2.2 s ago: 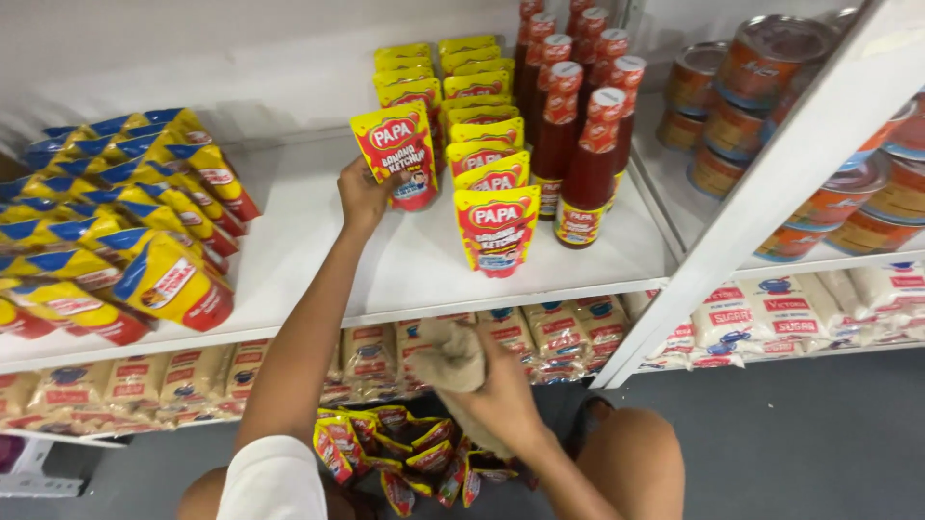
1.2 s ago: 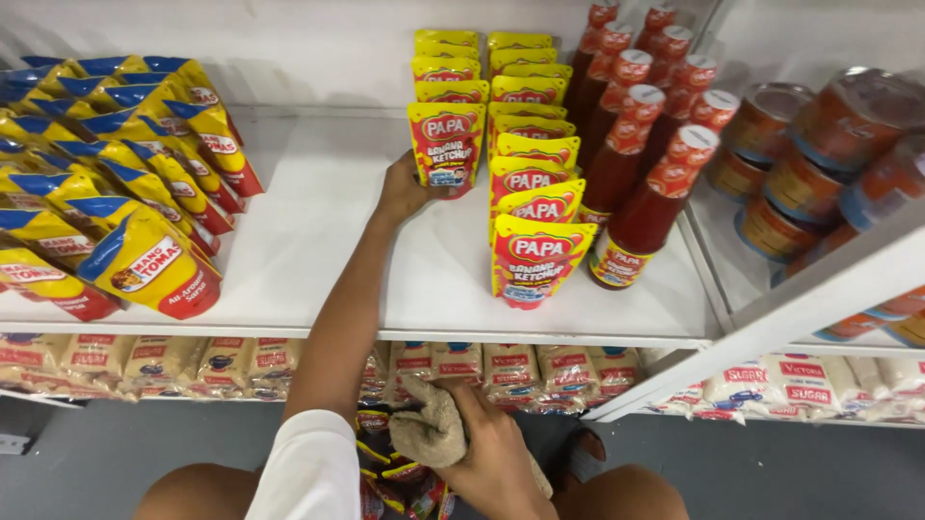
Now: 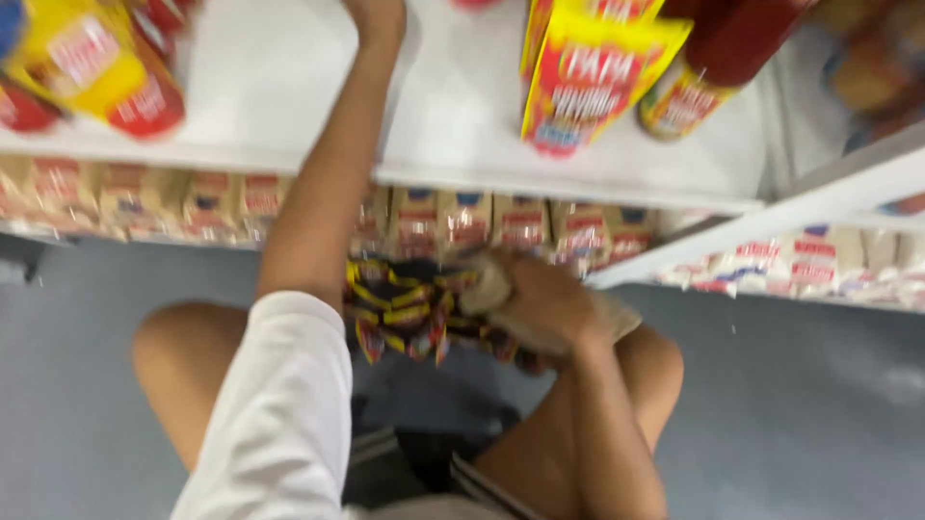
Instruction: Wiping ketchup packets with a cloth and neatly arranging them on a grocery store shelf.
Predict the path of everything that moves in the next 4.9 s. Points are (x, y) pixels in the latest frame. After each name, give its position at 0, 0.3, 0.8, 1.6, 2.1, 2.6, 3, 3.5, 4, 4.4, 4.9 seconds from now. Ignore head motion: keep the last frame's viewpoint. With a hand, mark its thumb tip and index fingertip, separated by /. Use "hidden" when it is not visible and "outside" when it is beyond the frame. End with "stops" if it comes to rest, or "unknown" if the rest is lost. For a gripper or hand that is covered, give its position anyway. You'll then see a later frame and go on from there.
beige cloth: (488, 286) (510, 280) (503, 294) (424, 297) (468, 271) (475, 256) (466, 299) (330, 392) (371, 354) (322, 373) (436, 316)
red and yellow ketchup pouch: hidden (414, 340) (431, 331) (401, 258) (404, 309) (407, 318) (375, 292) (297, 264) (425, 249) (337, 264) (382, 220)
left hand: (444, 75)/(419, 37) (398, 238)/(385, 225) (453, 362)/(436, 351) (404, 275)/(418, 278) (404, 299)/(418, 320) (400, 322)/(407, 339) (336, 271)/(367, 278) (255, 273)/(313, 215) (356, 294)/(425, 269) (302, 308)/(355, 261) (380, 265)/(381, 240)
right hand: (481, 312)/(485, 247) (502, 302)/(512, 234) (493, 315)/(503, 255) (417, 312)/(433, 271) (462, 284)/(459, 259) (471, 261)/(465, 245) (453, 255)/(452, 243) (330, 413)/(324, 360) (349, 381)/(364, 289) (333, 407)/(310, 336) (408, 306)/(436, 238)

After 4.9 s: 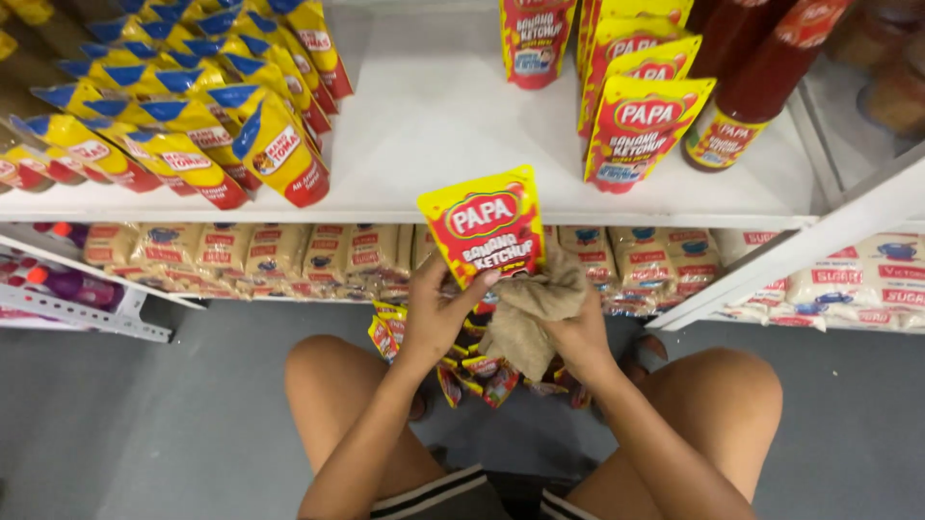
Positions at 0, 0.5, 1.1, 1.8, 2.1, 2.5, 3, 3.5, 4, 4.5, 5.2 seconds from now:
beige cloth: (532, 311) (602, 245) (596, 248) (570, 258) (597, 255) (577, 299) (558, 301) (525, 278) (512, 260) (495, 272) (528, 284)
red and yellow ketchup pouch: (487, 234) (523, 55) (531, 48) (536, 76) stops
red and yellow ketchup pouch: hidden hidden hidden hidden hidden (543, 378) (529, 362) (466, 292) (464, 282) (458, 266) (448, 243)
left hand: (485, 271)/(483, 252) (520, 80)/(516, 69) (539, 105)/(524, 67) (547, 98)/(512, 49) (517, 273)/(515, 252) (523, 357)/(524, 344) (539, 378)/(533, 376) (457, 281)/(465, 270) (454, 282)/(469, 272) (445, 269)/(463, 246) (401, 269)/(436, 244)
right hand: (510, 302)/(528, 248) (591, 253)/(616, 209) (580, 266)/(608, 206) (566, 274)/(582, 214) (601, 277)/(606, 221) (577, 315)/(569, 266) (551, 324)/(549, 270) (516, 297)/(530, 233) (489, 267)/(525, 220) (477, 283)/(484, 243) (522, 262)/(540, 242)

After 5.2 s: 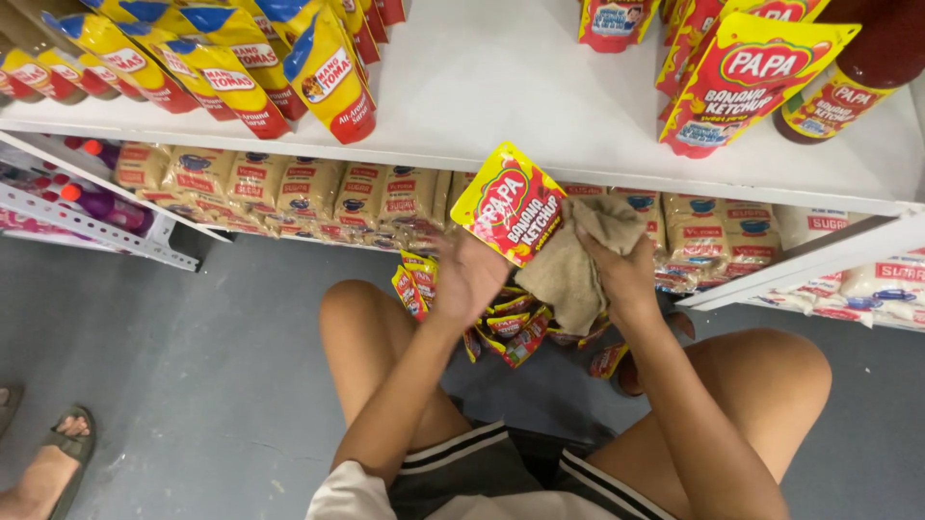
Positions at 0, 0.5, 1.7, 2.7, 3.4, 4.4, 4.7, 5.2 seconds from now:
beige cloth: (581, 260) (555, 293) (677, 211) (676, 270) (632, 280) (535, 280) (565, 275) (570, 259)
red and yellow ketchup pouch: (512, 207) (493, 233) outside (615, 25) stops
red and yellow ketchup pouch: hidden hidden hidden hidden (588, 354) (531, 230) (541, 250) (542, 257)
left hand: (454, 231)/(493, 207) (509, 249)/(506, 226) (581, 54)/(567, 4) (584, 325)/(582, 311) (584, 345)/(586, 319) (511, 233)/(531, 226) (535, 255)/(555, 255) (542, 261)/(558, 267)
right hand: (580, 235)/(599, 215) (546, 284)/(554, 242) (658, 211)/(690, 171) (661, 281)/(679, 237) (626, 295)/(636, 243) (528, 280)/(558, 217) (574, 265)/(571, 246) (578, 248)/(574, 229)

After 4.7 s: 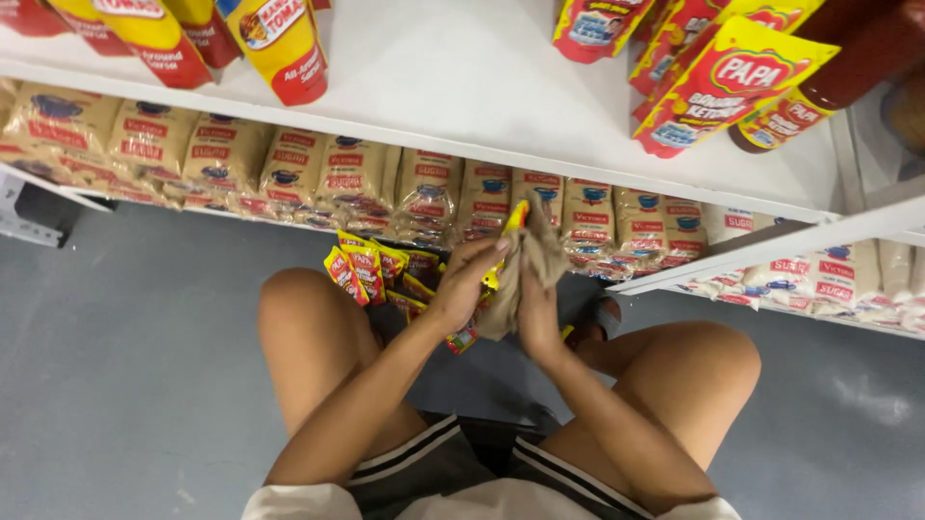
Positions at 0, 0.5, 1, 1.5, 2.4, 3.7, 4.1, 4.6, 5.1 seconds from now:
beige cloth: (523, 267) (530, 252) (530, 254) (557, 334) (584, 245) (658, 220) (673, 222) (596, 261) (580, 264)
red and yellow ketchup pouch: (506, 243) (507, 250) (508, 252) (468, 288) (551, 168) (618, 20) (610, 76) stops
red and yellow ketchup pouch: hidden hidden hidden hidden hidden hidden hidden (519, 310) (495, 317)
left hand: (500, 248)/(519, 248) (506, 254)/(520, 260) (486, 247)/(502, 250) (398, 242)/(411, 241) (524, 203)/(521, 194) (591, 83)/(583, 32) (559, 96)/(531, 33) (516, 323)/(519, 302) (495, 318)/(500, 307)
right hand: (535, 259)/(530, 238) (541, 242)/(535, 220) (537, 238)/(536, 219) (527, 272)/(464, 302) (584, 232)/(623, 201) (644, 211)/(682, 174) (656, 217)/(691, 182) (586, 268)/(594, 227) (579, 276)/(584, 232)

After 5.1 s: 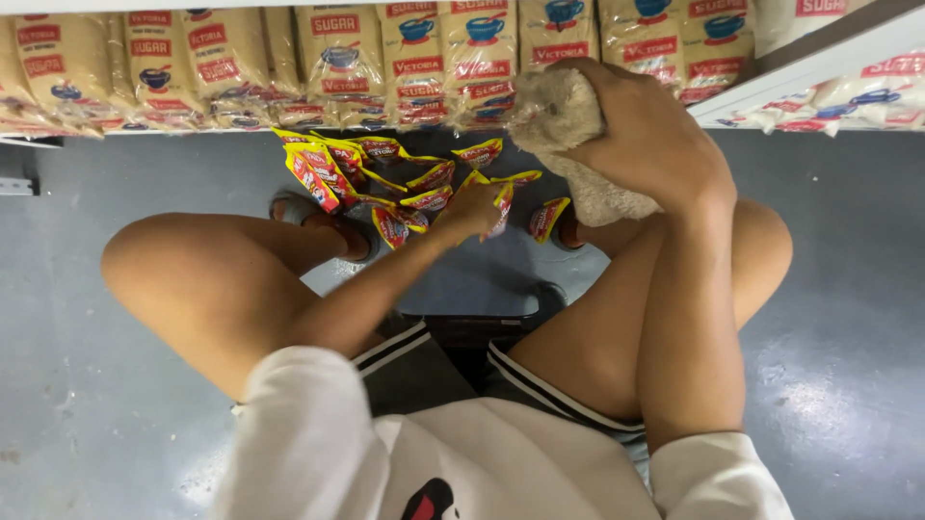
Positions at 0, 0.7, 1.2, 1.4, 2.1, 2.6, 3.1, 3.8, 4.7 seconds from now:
beige cloth: (564, 127) (513, 105) (497, 121) (468, 149) (474, 162) (492, 179) (601, 48) outside (637, 18)
red and yellow ketchup pouch: (494, 204) (417, 183) (415, 191) (399, 182) (408, 196) (343, 150) outside outside outside
left hand: (494, 205)/(499, 190) (422, 163)/(459, 158) (421, 166)/(456, 159) (413, 155)/(446, 144) (403, 151)/(437, 156) (278, 152)/(353, 111) outside outside outside
right hand: (563, 146)/(566, 72) (504, 113)/(510, 82) (485, 129)/(492, 90) (466, 148)/(469, 110) (468, 126)/(471, 106) (459, 174)/(452, 113) (564, 56)/outside outside (609, 13)/outside

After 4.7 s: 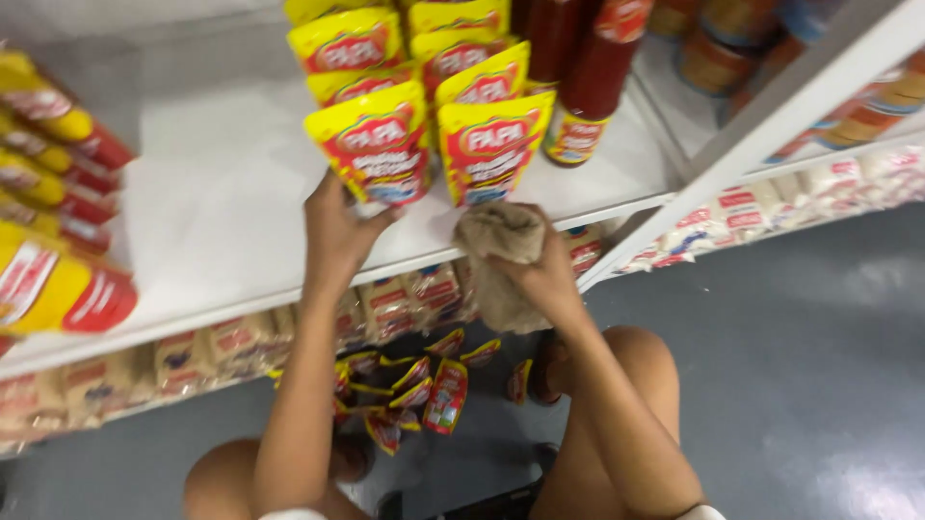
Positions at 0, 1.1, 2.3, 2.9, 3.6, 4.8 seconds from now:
beige cloth: (502, 256) (499, 266) (511, 311) (492, 330) (445, 315) (505, 266)
red and yellow ketchup pouch: (376, 147) (356, 139) stops
red and yellow ketchup pouch: (519, 380) (519, 380) (519, 380) (499, 382) (408, 329) (380, 224)
left hand: (402, 205)/(369, 167) (371, 187)/(323, 149) (524, 373)/(509, 350) (501, 357)/(496, 358) (411, 335)/(430, 357) (373, 255)/(367, 214)
right hand: (485, 258)/(500, 209) (481, 261)/(497, 213) (492, 324)/(491, 285) (490, 348)/(470, 306) (440, 327)/(442, 302) (475, 265)/(496, 231)

